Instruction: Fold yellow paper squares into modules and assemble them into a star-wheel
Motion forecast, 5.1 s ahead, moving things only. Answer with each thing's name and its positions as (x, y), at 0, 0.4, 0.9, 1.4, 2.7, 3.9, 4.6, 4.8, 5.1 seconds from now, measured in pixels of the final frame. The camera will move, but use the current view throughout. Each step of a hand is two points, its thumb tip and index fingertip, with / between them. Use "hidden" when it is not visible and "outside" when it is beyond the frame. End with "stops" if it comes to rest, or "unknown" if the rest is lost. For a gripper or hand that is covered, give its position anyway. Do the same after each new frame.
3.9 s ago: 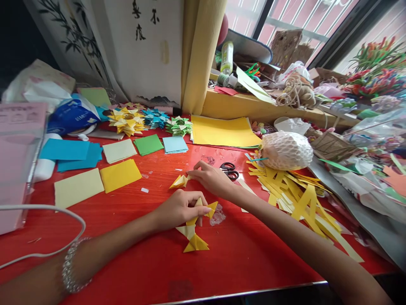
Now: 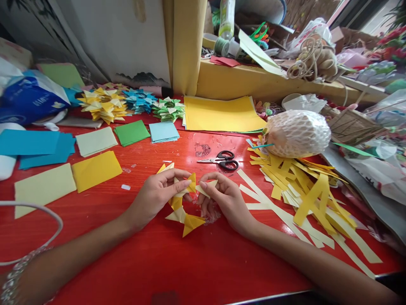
yellow and cream paper star-wheel: (185, 208) (185, 212) (191, 197) (191, 215) (193, 205) (202, 210) (194, 202) stops
cream folded paper module: (206, 188) (205, 189) (202, 185) (210, 222) (204, 185) (198, 190) (185, 181) stops
yellow folded paper module: (162, 169) (162, 169) (162, 169) (162, 169) (162, 169) (196, 153) (200, 166) (203, 173) (200, 173)
left hand: (191, 182)/(192, 179) (193, 185)/(194, 181) (179, 195)/(185, 194) (174, 226)/(195, 243) (194, 189)/(192, 196) (198, 200)/(193, 193) (185, 175)/(186, 186) stops
right hand: (204, 183)/(201, 185) (201, 186)/(198, 181) (219, 173)/(212, 178) (229, 251)/(214, 199) (202, 184)/(212, 197) (203, 150)/(206, 153) (199, 170)/(194, 160) (204, 177)/(190, 170) (204, 170)/(193, 163)

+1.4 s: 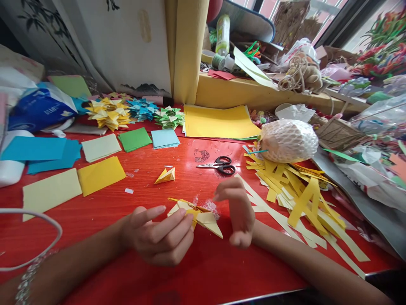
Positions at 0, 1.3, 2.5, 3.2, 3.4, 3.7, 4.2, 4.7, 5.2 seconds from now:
yellow and cream paper star-wheel: (192, 215) (194, 207) (202, 211) (194, 204) (194, 204) (195, 203) (196, 205) (198, 202) (198, 203)
cream folded paper module: (209, 222) (203, 188) (198, 192) (186, 184) stops
yellow folded paper module: (163, 176) (163, 176) (195, 158) (199, 170) (201, 177) (199, 176) (197, 180) (200, 179) (201, 182)
left hand: (177, 227)/(196, 241) (194, 191)/(192, 198) (199, 202)/(194, 196) (186, 178)/(187, 189) (187, 179)/(187, 191) (187, 178)/(187, 191) (188, 180)/(188, 190) stops
right hand: (226, 245)/(213, 200) (202, 187)/(211, 199) (202, 155)/(205, 158) (199, 174)/(194, 164) (203, 180)/(191, 174) (203, 174)/(193, 168) (195, 185)/(192, 183) (201, 177)/(198, 182) (200, 179)/(199, 185)

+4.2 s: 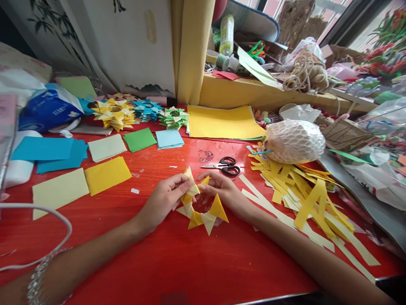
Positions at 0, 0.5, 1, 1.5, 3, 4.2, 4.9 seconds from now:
left hand: (194, 181)/(195, 191) (195, 181)/(195, 192) (196, 182)/(195, 193) (196, 183)/(198, 192) (197, 184)/(196, 195) (196, 184)/(196, 195) (197, 186)/(193, 200)
right hand: (201, 185)/(198, 183) (208, 178)/(205, 183) (207, 179)/(206, 185) (208, 181)/(208, 188) (206, 184)/(206, 187) stops

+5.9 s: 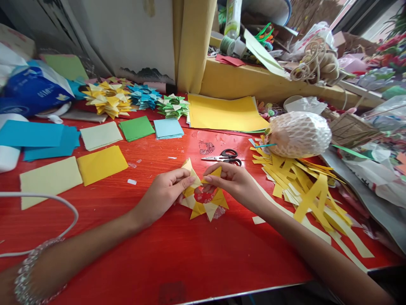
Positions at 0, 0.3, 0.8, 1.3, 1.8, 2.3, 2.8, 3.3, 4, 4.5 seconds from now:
yellow folded paper module: (214, 175) (214, 176) (215, 175) (215, 176) (212, 176) (207, 178) (206, 177) (207, 176) (205, 175) (206, 180)
left hand: (197, 177)/(194, 189) (196, 175)/(196, 186) (199, 183)/(199, 190) (197, 181)/(198, 188) (199, 178)/(198, 184) (195, 174)/(196, 175) (195, 176)/(196, 175) (198, 179)/(195, 189) (200, 180)/(198, 189) (202, 188)/(197, 199)
right hand: (206, 178)/(205, 180) (209, 182)/(204, 184) (210, 179)/(205, 186) (209, 180)/(205, 190) (210, 174)/(206, 195) (207, 174)/(205, 201) (204, 172)/(205, 200) (204, 175)/(204, 198) (202, 176)/(203, 185) (200, 180)/(206, 188)

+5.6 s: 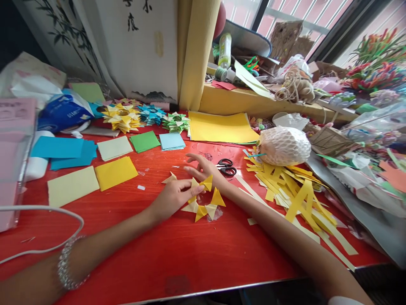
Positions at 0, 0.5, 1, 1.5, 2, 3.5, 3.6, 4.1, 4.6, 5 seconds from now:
yellow and cream paper star-wheel: (204, 200) (206, 218) (200, 193) (201, 190) (196, 197) (195, 198) (195, 198) (195, 199) (196, 198) (198, 199)
cream folded paper module: (194, 184) (200, 198) (186, 176) (185, 177) (183, 176) hidden hidden hidden hidden hidden
yellow folded paper module: (207, 183) (213, 201) (200, 173) (197, 172) (196, 176) (196, 176) (196, 177) (196, 176) (197, 177) (198, 178)
cream folded paper module: (170, 179) (182, 175) (196, 172) (210, 168) (208, 178) (207, 181) (207, 182) (208, 182) (208, 182) (213, 178)
left hand: (203, 188)/(200, 200) (210, 203)/(197, 215) (197, 176)/(197, 184) (199, 179)/(193, 179) (195, 174)/(191, 180) (195, 175)/(190, 182) (194, 174)/(189, 181) (194, 175)/(191, 182) (195, 175)/(191, 182) (198, 178)/(195, 185)
right hand: (186, 169)/(185, 156) (171, 178)/(167, 177) (207, 173)/(200, 169) (211, 171)/(206, 171) (211, 177)/(211, 181) (213, 176)/(215, 182) (213, 177)/(216, 181) (212, 178)/(218, 182) (213, 178)/(218, 181) (209, 180)/(208, 182)

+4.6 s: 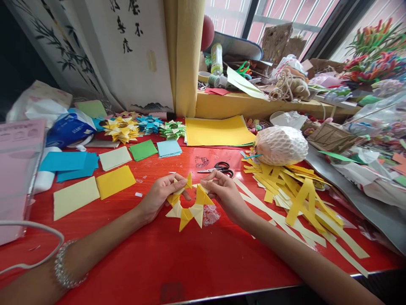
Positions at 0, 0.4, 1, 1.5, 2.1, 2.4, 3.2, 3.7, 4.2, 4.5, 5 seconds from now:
yellow and cream paper star-wheel: (188, 202) (190, 203) (189, 204) (189, 204) (190, 203) (190, 202) (191, 202) (192, 201) (192, 198) stops
yellow folded paper module: (189, 181) (191, 183) (191, 184) (191, 184) (191, 183) (190, 183) (190, 183) (189, 181) (191, 189) (190, 191) (189, 193)
cream folded paper module: (200, 186) (205, 181) (206, 183) (206, 183) (206, 183) (205, 183) (205, 184) (205, 183) (211, 202) stops
left hand: (187, 180)/(184, 187) (189, 182)/(188, 189) (189, 182)/(189, 189) (190, 182)/(189, 189) (190, 184)/(188, 189) (189, 184)/(186, 190) (189, 184)/(187, 190) (192, 188)/(189, 189) (181, 196)/(187, 195) stops
right hand: (203, 181)/(209, 185) (199, 184)/(199, 186) (200, 185)/(201, 189) (199, 185)/(201, 189) (201, 185)/(200, 190) (199, 184)/(198, 194) (200, 184)/(198, 198) (201, 183)/(196, 190) (209, 201)/(196, 202) stops

